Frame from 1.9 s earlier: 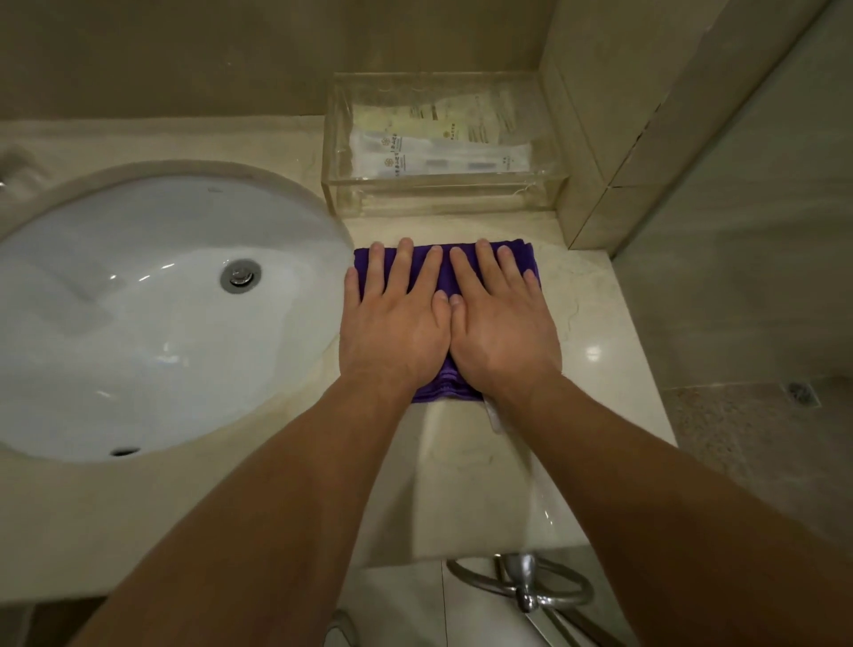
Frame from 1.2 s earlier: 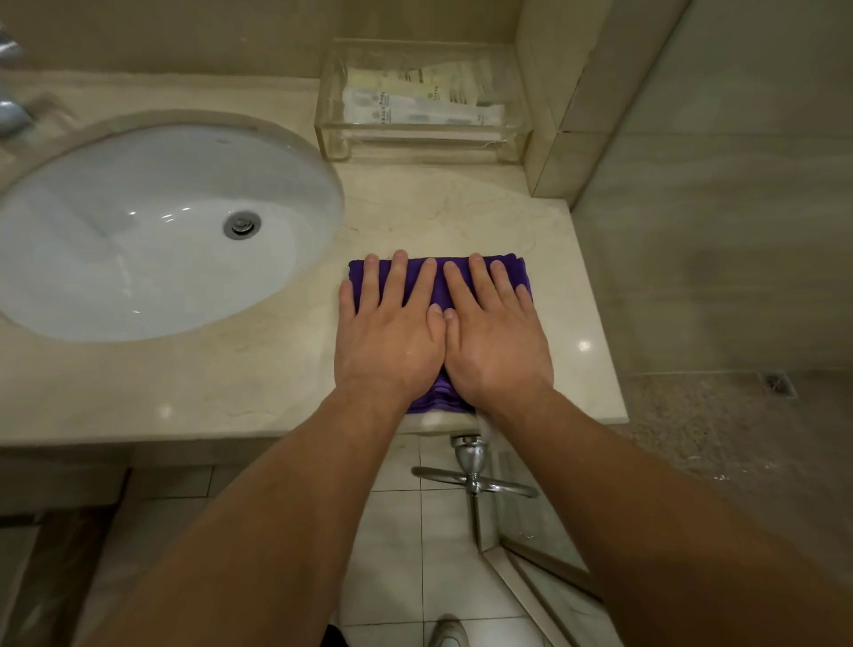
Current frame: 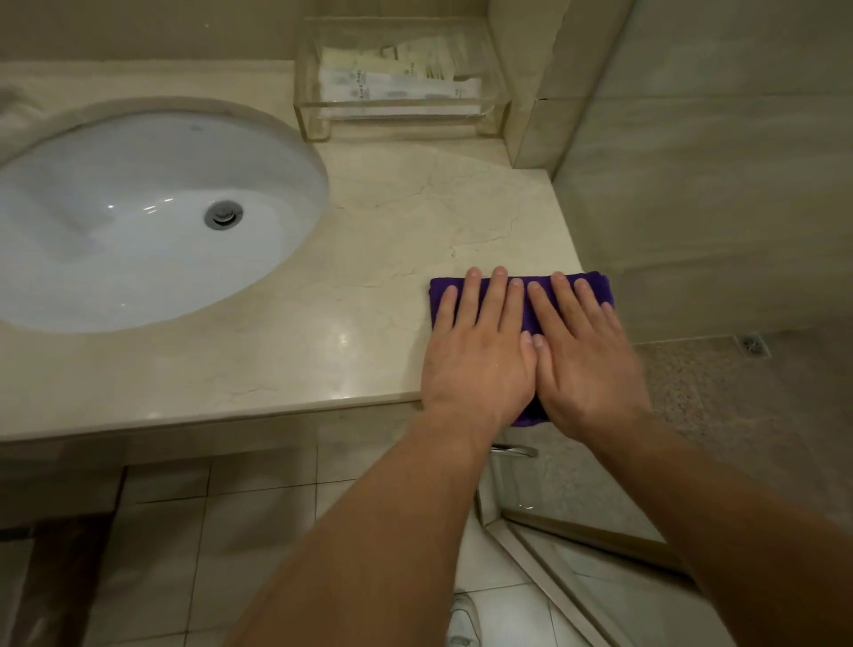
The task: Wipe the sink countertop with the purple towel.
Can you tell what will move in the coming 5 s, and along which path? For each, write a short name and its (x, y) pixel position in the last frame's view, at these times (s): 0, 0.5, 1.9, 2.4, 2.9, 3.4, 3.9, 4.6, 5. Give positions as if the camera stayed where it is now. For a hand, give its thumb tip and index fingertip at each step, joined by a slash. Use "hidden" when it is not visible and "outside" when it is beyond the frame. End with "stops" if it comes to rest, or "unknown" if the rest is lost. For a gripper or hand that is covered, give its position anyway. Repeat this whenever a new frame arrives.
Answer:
purple towel: (526, 347) (449, 352) (122, 379) (25, 396) (47, 392) (155, 386) (293, 375) (253, 375) (175, 384)
left hand: (527, 327)/(511, 273) (446, 331)/(436, 277) (86, 360)/(109, 301) outside/(20, 316) (19, 380)/(40, 322) (124, 374)/(142, 311) (279, 360)/(270, 302) (226, 359)/(237, 300) (142, 366)/(156, 306)
right hand: (539, 332)/(541, 283) (456, 337)/(467, 290) (109, 361)/(141, 300) (18, 375)/(46, 312) (43, 376)/(61, 315) (160, 372)/(174, 313) (294, 365)/(306, 309) (249, 356)/(295, 307) (167, 364)/(223, 310)

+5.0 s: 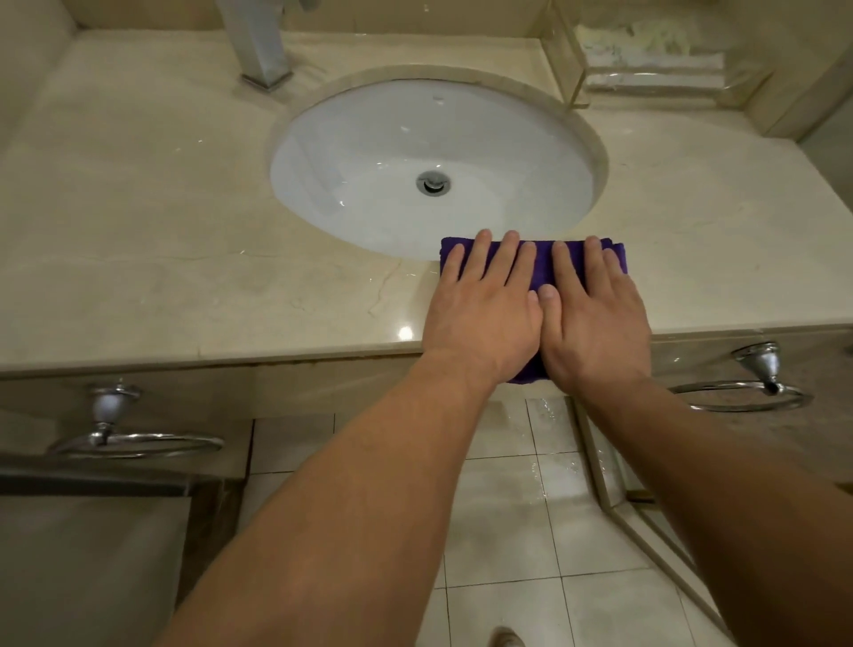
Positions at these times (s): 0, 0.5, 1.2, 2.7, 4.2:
purple towel: (536, 308) (434, 315) (294, 322) (172, 269) (169, 144)
left hand: (530, 286)/(523, 236) (423, 293)/(420, 240) (274, 300)/(273, 245) (137, 225)/(162, 185) (147, 110)/(155, 91)
right hand: (551, 285)/(568, 245) (444, 291)/(466, 245) (300, 297)/(325, 243) (176, 225)/(200, 178) (163, 102)/(184, 70)

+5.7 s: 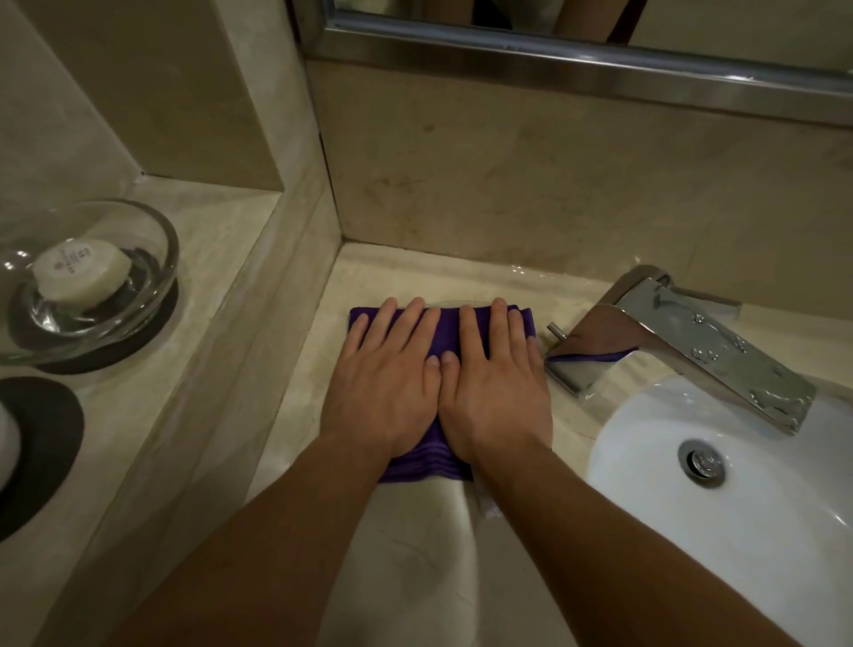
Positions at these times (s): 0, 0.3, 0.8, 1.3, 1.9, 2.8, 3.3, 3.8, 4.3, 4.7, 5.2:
purple towel: (439, 391) (436, 375) (437, 360) (439, 355) (438, 341) (442, 331) (447, 317) (451, 314) (458, 331) (464, 365) (497, 442)
left hand: (433, 350)/(432, 301) (431, 333)/(431, 288) (430, 318)/(430, 276) (431, 318)/(430, 278) (428, 310)/(427, 272) (428, 317)/(422, 278) (432, 303)/(433, 263) (439, 298)/(433, 259) (452, 322)/(449, 271) (459, 357)/(450, 300) (498, 436)/(463, 370)
right hand: (449, 346)/(472, 297) (447, 330)/(470, 284) (448, 317)/(471, 272) (451, 313)/(472, 271) (449, 302)/(472, 261) (451, 330)/(468, 299) (452, 315)/(474, 283) (454, 293)/(470, 249) (470, 323)/(490, 277) (478, 362)/(490, 309) (526, 448)/(506, 376)

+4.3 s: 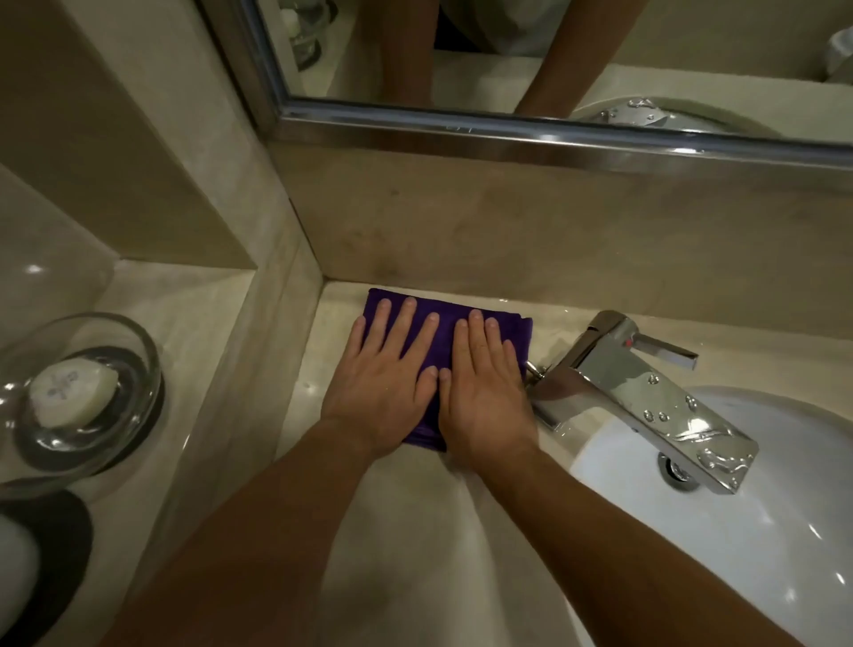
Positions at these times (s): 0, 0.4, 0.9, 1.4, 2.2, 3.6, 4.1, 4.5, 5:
purple towel: (439, 371) (444, 406) (476, 481) (501, 536) (478, 535) (394, 344) (393, 345) (395, 350) (399, 410)
left hand: (432, 364)/(428, 310) (438, 400)/(429, 341) (476, 477)/(443, 413) (500, 538)/(469, 467) (473, 521)/(452, 456) (381, 323)/(385, 280) (383, 323)/(386, 281) (388, 333)/(387, 289) (392, 393)/(384, 342)
right hand: (449, 364)/(467, 315) (455, 407)/(467, 349) (500, 491)/(483, 417) (524, 550)/(509, 468) (477, 535)/(481, 462) (387, 331)/(396, 282) (392, 337)/(402, 291) (397, 345)/(404, 295) (401, 410)/(405, 352)

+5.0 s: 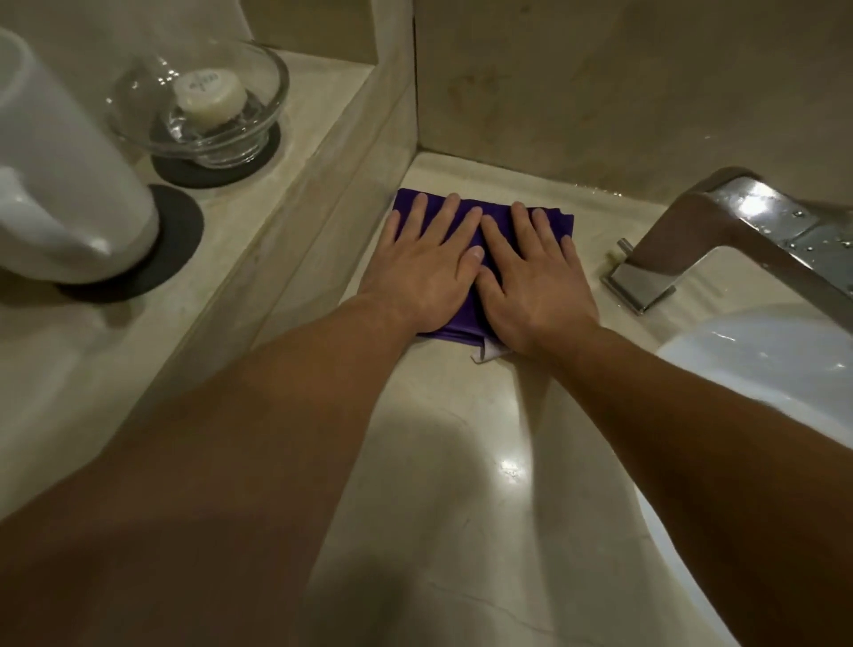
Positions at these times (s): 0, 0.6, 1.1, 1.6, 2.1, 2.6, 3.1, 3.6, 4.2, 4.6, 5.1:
purple towel: (475, 269) (462, 329) (428, 373) (399, 435) (361, 534) outside outside outside outside outside outside
left hand: (473, 245)/(473, 199) (454, 308)/(458, 256) (418, 351)/(427, 293) (389, 416)/(401, 351) (351, 521)/(366, 440) (324, 640)/(337, 542) outside/(473, 611) outside outside outside outside
right hand: (480, 261)/(491, 213) (462, 327)/(478, 268) (427, 369)/(446, 306) (396, 438)/(421, 364) (357, 548)/(385, 459) outside/(362, 569) outside/(500, 644) outside outside outside outside

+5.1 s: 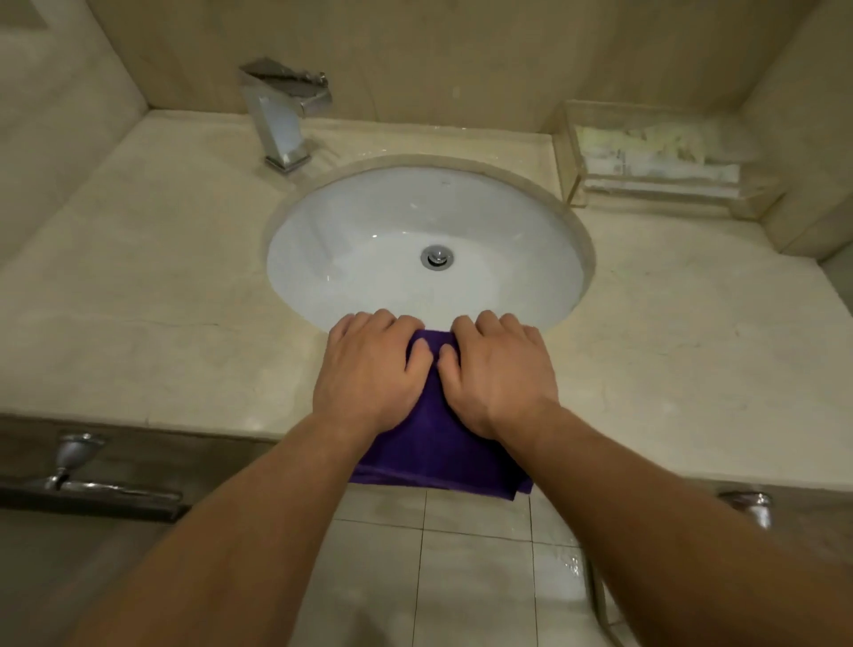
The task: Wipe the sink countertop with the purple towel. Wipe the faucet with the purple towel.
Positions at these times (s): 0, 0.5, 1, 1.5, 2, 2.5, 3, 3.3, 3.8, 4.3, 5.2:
purple towel: (437, 411) (428, 340) (458, 145) (482, 83) (477, 91) (474, 62) (491, 128) (489, 130) (490, 147) (493, 157) (470, 152)
left hand: (419, 335)/(420, 330) (410, 276)/(409, 282) (438, 150)/(448, 139) (434, 99)/(461, 180) (472, 58)/(474, 100) (478, 7)/(488, 40) (452, 120)/(461, 97) (444, 130)/(448, 113) (486, 163)/(501, 137) (493, 161)/(490, 149) (470, 150)/(473, 137)
right hand: (449, 344)/(463, 350) (438, 280)/(451, 288) (473, 151)/(484, 154) (515, 49)/(517, 58) (528, 102)/(517, 96) (518, 40)/(480, 106) (526, 114)/(534, 102) (540, 113)/(545, 74) (514, 134)/(532, 156) (512, 154)/(532, 150) (489, 128)/(503, 145)

